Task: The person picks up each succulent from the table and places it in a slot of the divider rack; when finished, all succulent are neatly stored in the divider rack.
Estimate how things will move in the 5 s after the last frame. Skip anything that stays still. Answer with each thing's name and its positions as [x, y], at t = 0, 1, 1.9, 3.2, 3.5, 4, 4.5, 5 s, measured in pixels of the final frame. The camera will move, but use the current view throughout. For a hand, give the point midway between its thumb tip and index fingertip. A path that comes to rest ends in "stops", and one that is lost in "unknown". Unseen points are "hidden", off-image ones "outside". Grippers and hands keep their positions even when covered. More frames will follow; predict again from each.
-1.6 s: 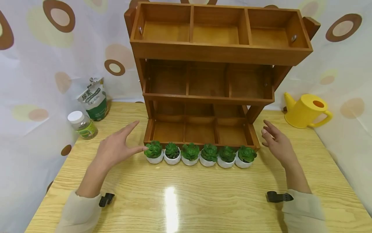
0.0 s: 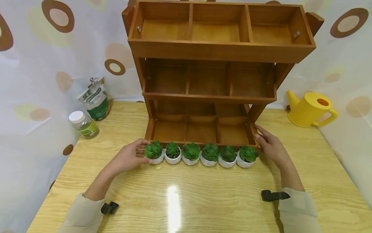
green succulent in white pot: [155, 153] [152, 145] [156, 125] [167, 123] [169, 123] [170, 126] stops
left hand: [158, 151] [156, 143] [161, 124] [171, 122] [174, 122] [175, 125] stops

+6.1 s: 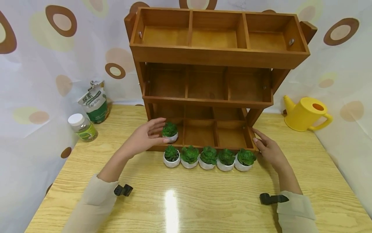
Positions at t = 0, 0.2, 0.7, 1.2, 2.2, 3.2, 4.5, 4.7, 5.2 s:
small spiky succulent in white pot: [171, 157] [171, 157] [171, 157] [171, 157] [172, 162] [171, 159] [183, 133] [186, 131] [193, 129]
left hand: [172, 129] [170, 136] [168, 154] [171, 155] [175, 158] [178, 156] [188, 131] [191, 129] [198, 127]

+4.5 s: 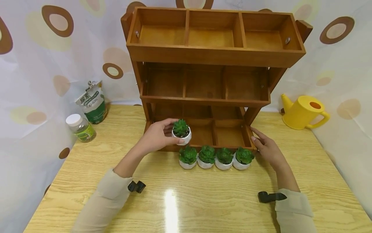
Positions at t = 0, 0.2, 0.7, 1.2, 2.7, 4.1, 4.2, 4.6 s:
small spiky succulent in white pot: [181, 132] [184, 130] [191, 128] [198, 124] [204, 132] stops
left hand: [186, 130] [189, 129] [196, 126] [202, 123] [209, 129] [206, 125] [205, 124] [196, 124]

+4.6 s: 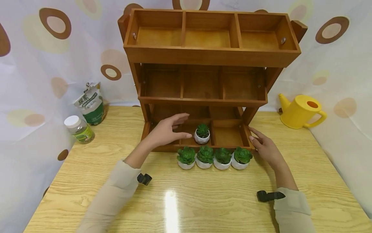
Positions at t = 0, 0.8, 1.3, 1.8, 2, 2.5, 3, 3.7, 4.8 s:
green succulent in white pot: [187, 158] [187, 158] [187, 158] [187, 158] [187, 158] [187, 158] [187, 160] [186, 160] [189, 140]
left hand: [194, 125] [180, 139] [178, 150] [181, 154] [184, 154] [190, 155] [193, 158] [193, 158] [194, 138]

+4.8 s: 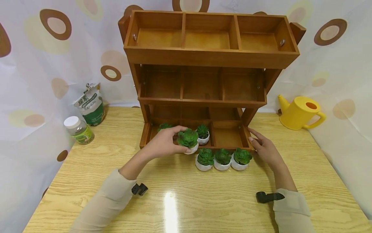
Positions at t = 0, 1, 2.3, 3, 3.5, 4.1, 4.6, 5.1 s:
green succulent in white pot: [188, 141] [205, 135] [228, 132] [235, 133] [235, 135] [235, 136] [233, 136] [229, 137]
left hand: [193, 139] [209, 132] [232, 130] [238, 132] [238, 134] [238, 136] [238, 133] [237, 131]

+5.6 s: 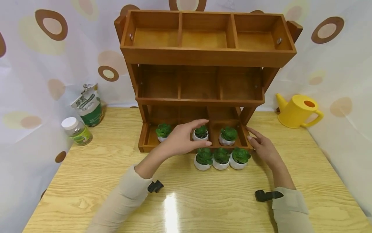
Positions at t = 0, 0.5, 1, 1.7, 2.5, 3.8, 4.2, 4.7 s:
green succulent in white pot: [203, 159] [203, 159] [203, 159] [204, 159] [204, 162] [184, 113] [167, 88] [160, 79]
left hand: [213, 131] [197, 149] [198, 157] [207, 156] [210, 161] [192, 113] [175, 89] [169, 76]

